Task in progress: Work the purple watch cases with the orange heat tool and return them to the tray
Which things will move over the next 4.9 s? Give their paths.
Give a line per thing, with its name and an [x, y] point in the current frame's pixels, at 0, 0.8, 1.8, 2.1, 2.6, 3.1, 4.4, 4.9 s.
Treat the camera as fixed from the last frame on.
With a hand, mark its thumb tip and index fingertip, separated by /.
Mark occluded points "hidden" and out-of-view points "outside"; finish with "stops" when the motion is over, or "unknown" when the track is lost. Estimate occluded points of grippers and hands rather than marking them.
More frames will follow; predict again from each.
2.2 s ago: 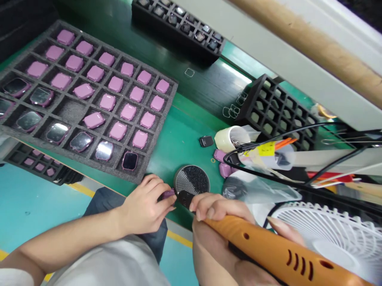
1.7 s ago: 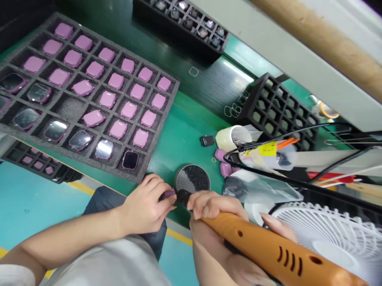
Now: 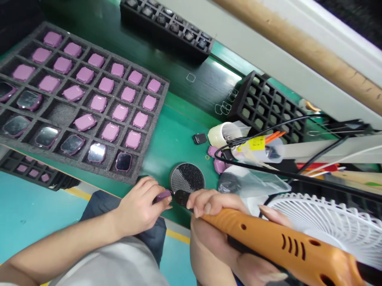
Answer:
orange electric tool: [272, 241] [256, 242] [274, 217] [273, 217] [305, 251] [275, 238] hidden hidden
purple watch case: [164, 195] [162, 195] [163, 194] [164, 194] [164, 193] [163, 194] [152, 199] [57, 112]
left hand: [167, 202]/[170, 200] [168, 202]/[170, 200] [164, 205]/[171, 198] [167, 205]/[171, 200] [168, 204]/[171, 199] [168, 204]/[171, 198] [153, 201]/[169, 195] [57, 117]/[67, 119]
right hand: outside/[274, 211] [264, 283]/[250, 214] [293, 249]/[264, 192] [293, 249]/[264, 192] outside/[292, 220] outside/[259, 209] unknown

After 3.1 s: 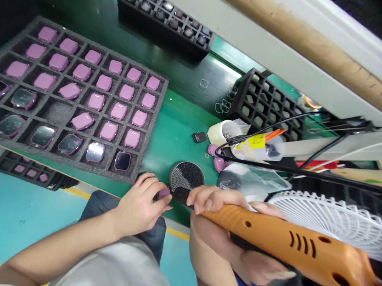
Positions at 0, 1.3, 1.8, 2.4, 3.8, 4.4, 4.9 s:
orange electric tool: [278, 238] hidden hidden [290, 215] [285, 250] [264, 240] [243, 242]
purple watch case: [163, 193] [152, 198] [55, 111] hidden [55, 112] stops
purple watch case: [82, 121] [82, 121] [82, 121] [82, 118] [161, 195] stops
left hand: [168, 203]/[171, 197] [153, 200]/[169, 194] [54, 116]/[64, 118] [88, 115]/[81, 104] [162, 203]/[169, 200] stops

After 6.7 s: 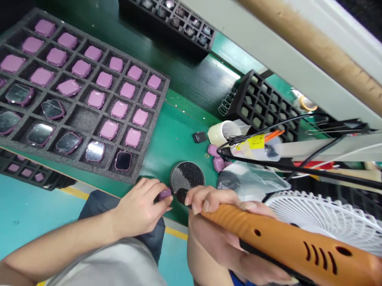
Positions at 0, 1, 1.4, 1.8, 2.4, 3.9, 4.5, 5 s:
orange electric tool: [286, 245] [259, 243] [294, 230] [268, 207] [286, 244] [281, 212] [265, 206] [277, 235]
right hand: outside/[249, 208] [283, 277]/[225, 207] [304, 259]/[253, 197] [279, 229]/[242, 184] outside/[248, 208] [279, 230]/[257, 188] [273, 232]/[246, 186] [290, 271]/[238, 203]

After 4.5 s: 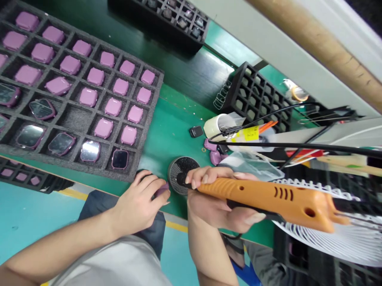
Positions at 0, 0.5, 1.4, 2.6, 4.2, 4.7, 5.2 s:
orange electric tool: [261, 196] [274, 223] [268, 229] [267, 222] [287, 227] [277, 226] [278, 230]
purple watch case: [161, 189] [161, 189] [162, 189] [156, 189] [75, 118] stops
purple watch case: [104, 128] [104, 128] [104, 128] [104, 128] [128, 151] [158, 191] [159, 191]
left hand: [164, 199]/[169, 194] [166, 198]/[170, 194] [167, 200]/[171, 192] [160, 199]/[167, 196] [128, 161]/[134, 142] [161, 201]/[167, 193] [161, 199]/[168, 194]
right hand: [270, 221]/[242, 178] [287, 257]/[236, 194] [290, 257]/[235, 197] [285, 245]/[259, 199] [315, 261]/[289, 198] [301, 266]/[283, 203] [305, 269]/[278, 205]

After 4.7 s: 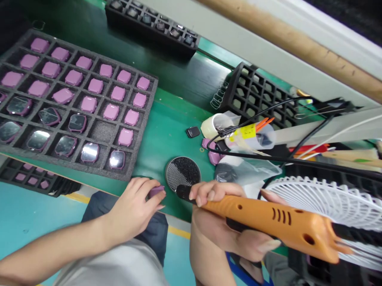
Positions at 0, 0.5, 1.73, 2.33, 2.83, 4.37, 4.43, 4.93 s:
orange electric tool: [263, 217] [264, 222] [255, 235] [236, 232] hidden [257, 230] [254, 228] [235, 230]
right hand: [284, 255]/[268, 194] [289, 259]/[264, 197] outside/[271, 209] outside/[247, 207] unknown

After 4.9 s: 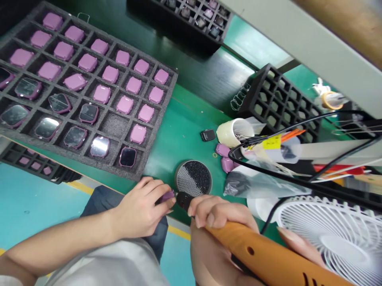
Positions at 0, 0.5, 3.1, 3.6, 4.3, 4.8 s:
orange electric tool: [267, 259] hidden hidden [304, 245] [308, 259] [285, 257]
left hand: [168, 207]/[174, 201] [164, 206]/[174, 200] [161, 203]/[173, 199] [154, 201]/[174, 199] [167, 206]/[174, 199] [168, 206]/[173, 199]

